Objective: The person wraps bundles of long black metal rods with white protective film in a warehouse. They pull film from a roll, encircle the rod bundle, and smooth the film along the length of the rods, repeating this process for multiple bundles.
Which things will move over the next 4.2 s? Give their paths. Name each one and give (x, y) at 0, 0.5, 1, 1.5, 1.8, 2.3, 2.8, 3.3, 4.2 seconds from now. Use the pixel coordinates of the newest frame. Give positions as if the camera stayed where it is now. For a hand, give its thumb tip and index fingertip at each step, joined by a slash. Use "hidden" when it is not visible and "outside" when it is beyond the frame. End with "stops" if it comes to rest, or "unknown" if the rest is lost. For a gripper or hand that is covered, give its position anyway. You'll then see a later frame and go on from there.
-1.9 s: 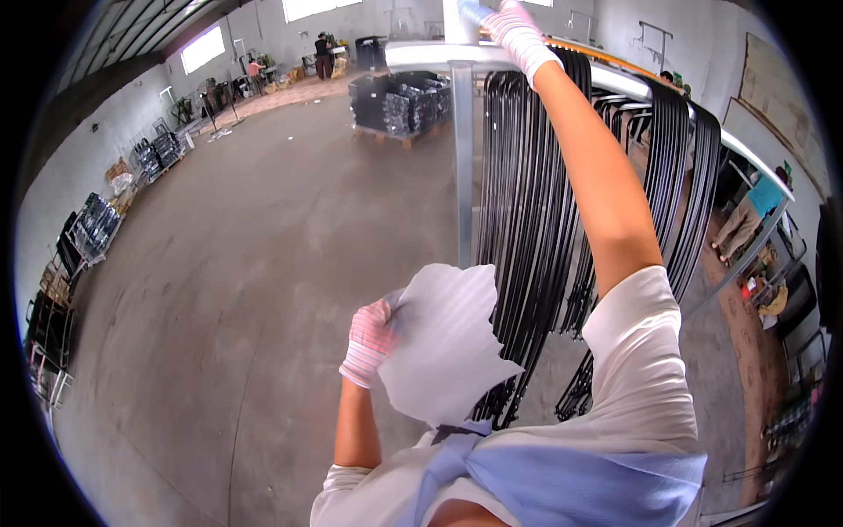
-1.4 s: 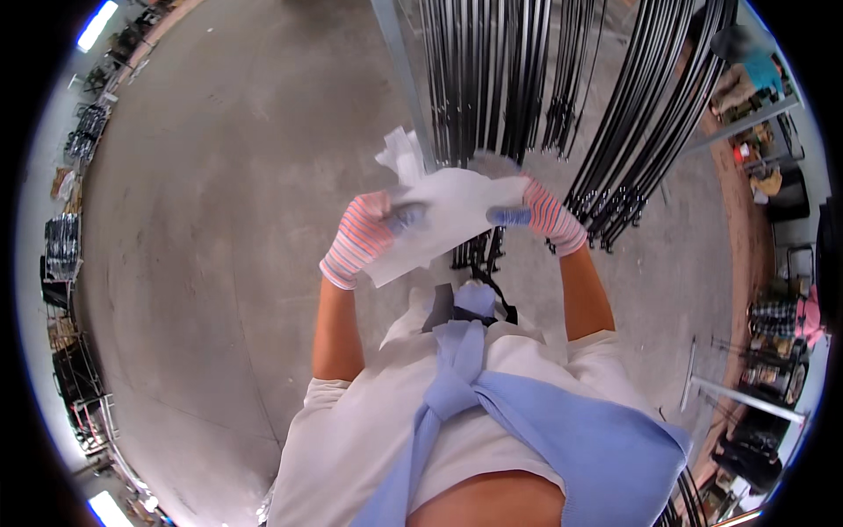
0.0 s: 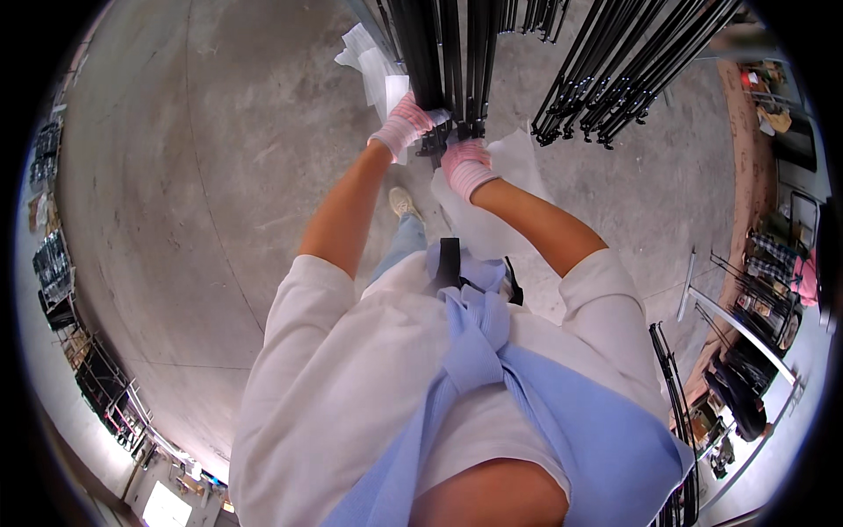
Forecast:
white foam wrapping sheet: (494, 217) (433, 196) (424, 195) (425, 189) (421, 200) (426, 197) (430, 190) (429, 208) (400, 223)
bundle of black metal rods: (425, 59) (422, 55) (418, 55) (399, 59) (403, 76) (425, 87) (431, 93) (412, 101) (402, 107)
left hand: (443, 107)/(447, 100) (446, 119)/(447, 111) (445, 121)/(444, 117) (440, 125)/(443, 120) (428, 144)/(443, 134) (428, 148)/(447, 133) (437, 145)/(456, 130) (424, 143)/(439, 128) (398, 191)/(422, 174)
right hand: (454, 159)/(468, 147) (442, 154)/(440, 145) (440, 164)/(442, 152) (450, 169)/(457, 157) (444, 178)/(446, 170) (455, 180)/(464, 167) (464, 180)/(475, 174) (456, 196)/(458, 191) (442, 182)/(443, 177)

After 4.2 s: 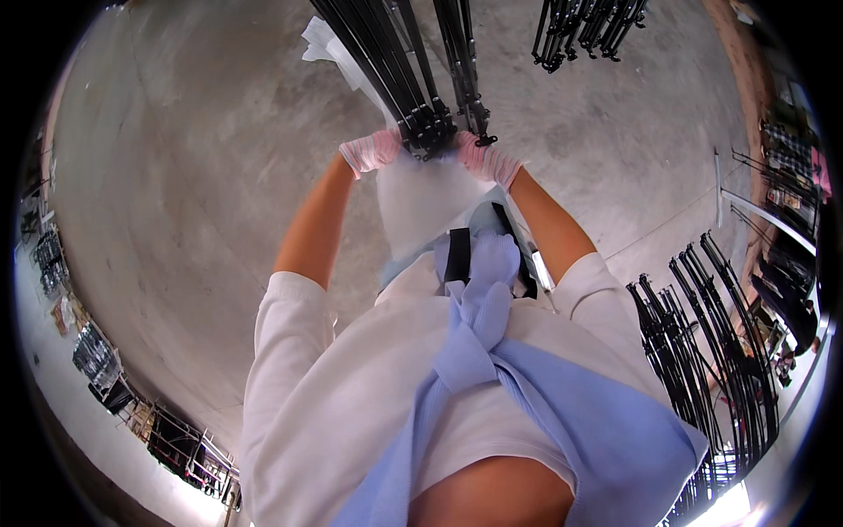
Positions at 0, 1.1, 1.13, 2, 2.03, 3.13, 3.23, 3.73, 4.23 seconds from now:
white foam wrapping sheet: (427, 198) (466, 178) (465, 175) (454, 172) (454, 172) (490, 142) (468, 154) (458, 171) (472, 183)
bundle of black metal rods: (385, 69) (390, 102) (390, 105) (381, 95) (380, 92) (341, 41) (336, 29) (316, 10) (320, 38)
left hand: (413, 166)/(431, 138) (412, 182)/(424, 138) (412, 178)/(425, 138) (396, 158)/(411, 132) (397, 156)/(412, 128) (412, 96)/(414, 73) (414, 96)/(417, 71) (405, 90)/(412, 71) (407, 160)/(420, 127)
right hand: (452, 142)/(451, 135) (455, 140)/(435, 131) (456, 139)/(436, 129) (451, 129)/(455, 122) (449, 129)/(453, 122) (520, 188)/(519, 176) (489, 193)/(493, 183) (479, 207)/(482, 205) (494, 215)/(495, 220)

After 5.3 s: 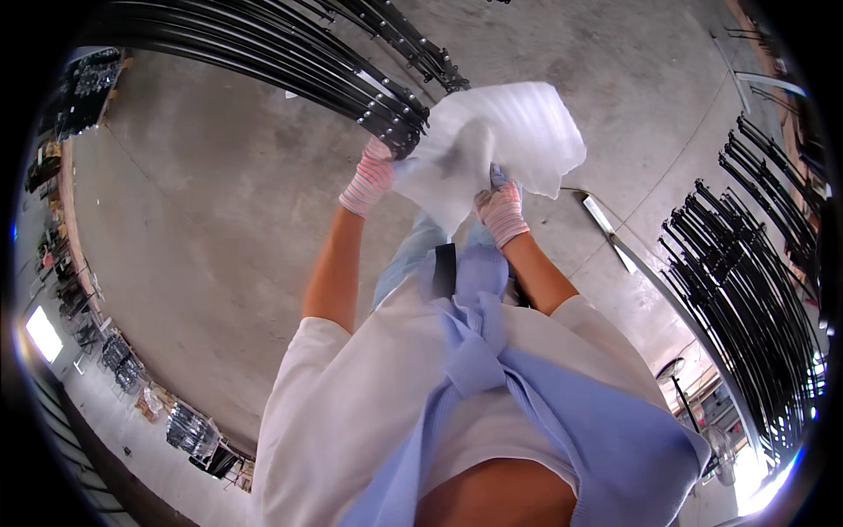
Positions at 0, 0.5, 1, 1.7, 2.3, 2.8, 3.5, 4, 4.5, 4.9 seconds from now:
white foam wrapping sheet: (485, 142) (471, 161) (462, 180) (450, 187) (449, 169) (450, 155) (437, 153) (440, 154) (429, 162) (419, 162)
bundle of black metal rods: (292, 63) (333, 81) (357, 80) (346, 85) (345, 77) (331, 66) (319, 50) (330, 41) (316, 51) (313, 50)
left hand: (419, 163)/(412, 124) (404, 145)/(417, 119) (413, 167)/(425, 144) (391, 162)/(401, 138) (380, 176)/(394, 144) (362, 148)/(363, 151) (356, 149)/(335, 123) (393, 134)/(370, 117) (396, 144)/(397, 131) (393, 146)/(399, 133)
right hand: (494, 171)/(486, 174) (525, 208)/(543, 212) (456, 137)/(449, 126) (438, 125)/(439, 128) (417, 112)/(412, 110) (415, 98)/(408, 94) (401, 101)/(382, 96) (400, 103)/(384, 99) (393, 112)/(376, 102) (420, 151)/(425, 142)

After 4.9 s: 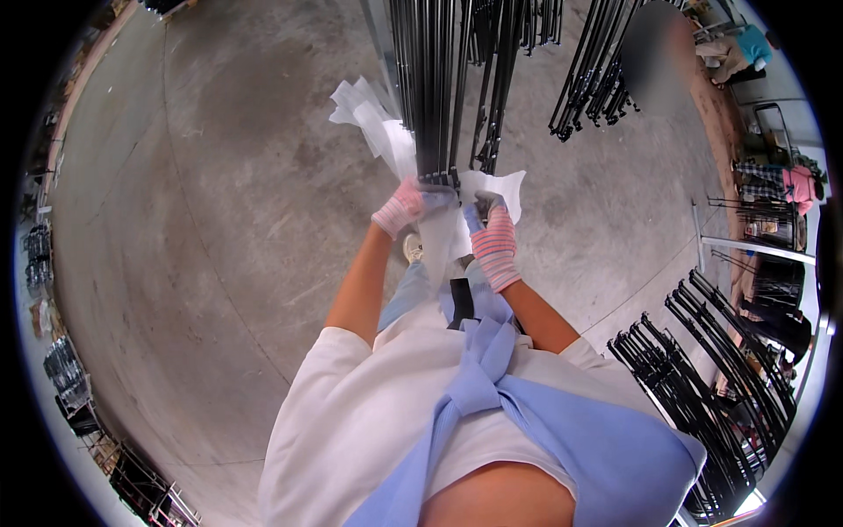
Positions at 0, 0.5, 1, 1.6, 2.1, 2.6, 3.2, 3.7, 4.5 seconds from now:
white foam wrapping sheet: (458, 221) (450, 226) (462, 223) (435, 234) (435, 227) (441, 225) (462, 226) (478, 218) (478, 226)
bundle of black metal rods: (433, 95) (435, 96) (440, 110) (431, 118) (440, 114) (440, 106) (440, 102) (437, 108) (437, 110)
left hand: (446, 200)/(453, 193) (452, 193)/(452, 186) (440, 184)/(447, 177) (397, 187)/(394, 184) (399, 182)/(398, 180) (424, 199)/(416, 175) (445, 188)/(452, 181) (437, 208)/(449, 183) (415, 216)/(423, 199)
right hand: (465, 213)/(469, 209) (447, 206)/(459, 192) (447, 172)/(449, 152) (429, 169)/(414, 167) (435, 167)/(422, 169) (437, 169)/(419, 167) (475, 195)/(471, 187) (472, 172)/(483, 170) (464, 181)/(454, 171)

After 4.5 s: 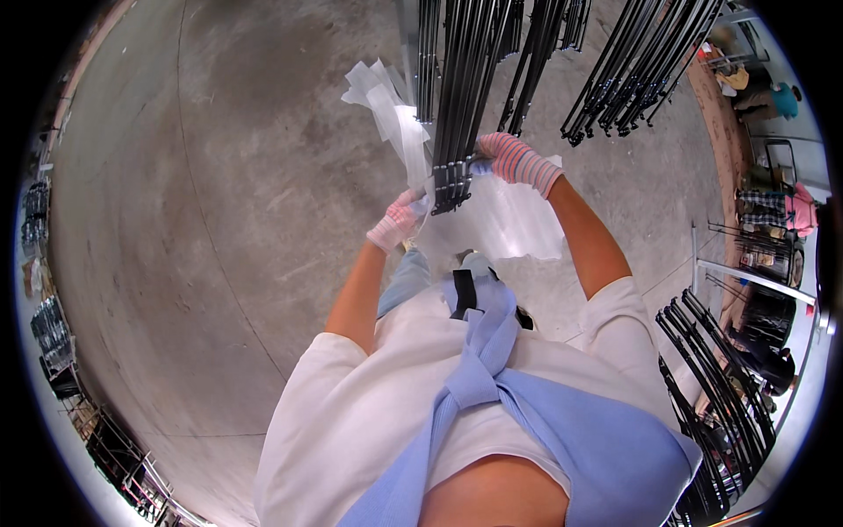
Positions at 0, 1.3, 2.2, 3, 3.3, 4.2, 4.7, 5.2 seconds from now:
white foam wrapping sheet: (487, 219) (507, 208) (522, 208) (498, 206) (486, 206) (476, 193) (462, 214) (439, 221)
bundle of black metal rods: (462, 99) (475, 92) (458, 73) (469, 76) (465, 81) (451, 92) (432, 104) (417, 116)
left hand: (426, 200)/(435, 185) (437, 194)/(433, 182) (475, 174)/(452, 162) (484, 174)/(486, 162) (482, 176)/(483, 163) (460, 191)/(459, 170) (448, 196)/(441, 172) (444, 205)/(429, 179)
right hand: (481, 172)/(472, 161) (504, 162)/(506, 160) (487, 153)/(460, 147) (511, 194)/(513, 176) (487, 189)/(489, 175) (483, 165)/(480, 148) (466, 206)/(459, 194) (443, 188)/(411, 185)

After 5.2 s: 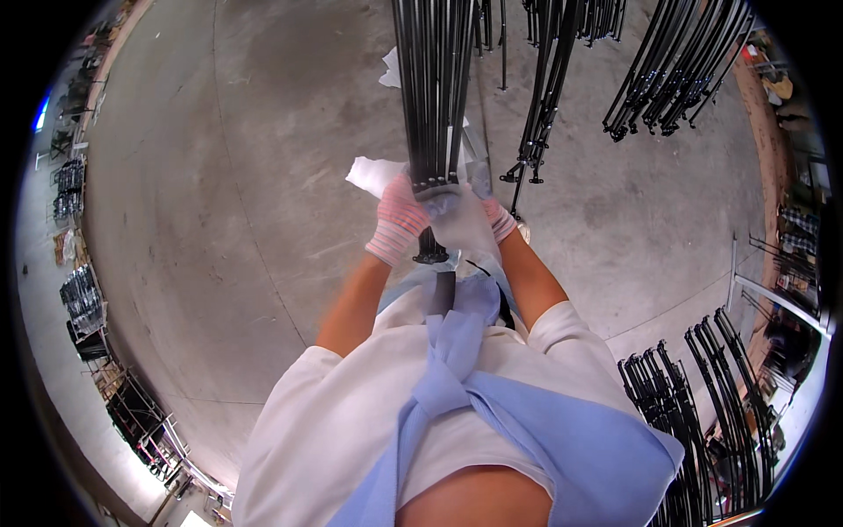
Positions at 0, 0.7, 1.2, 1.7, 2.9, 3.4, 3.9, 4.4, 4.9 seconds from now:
white foam wrapping sheet: (454, 217) (441, 215) (436, 218) (431, 212) (452, 211) (452, 195) (484, 196) (490, 188) (503, 158)
bundle of black metal rods: (433, 105) (445, 102) (427, 101) (434, 103) (448, 109) (442, 92) (434, 75) (419, 52) (438, 66)
left hand: (459, 201)/(446, 172) (419, 194)/(406, 170) (422, 181)/(414, 165) (373, 179)/(391, 164) (456, 195)/(468, 190) (415, 199)/(419, 182) (453, 182)/(458, 164) (449, 186)/(457, 162) (465, 186)/(471, 163)
right hand: (459, 183)/(428, 178) (481, 180)/(446, 179) (450, 186)/(437, 177) (440, 207)/(436, 174) (457, 209)/(451, 181) (447, 200)/(444, 176) (506, 209)/(506, 202) (500, 200)/(499, 202) (503, 187)/(501, 176)

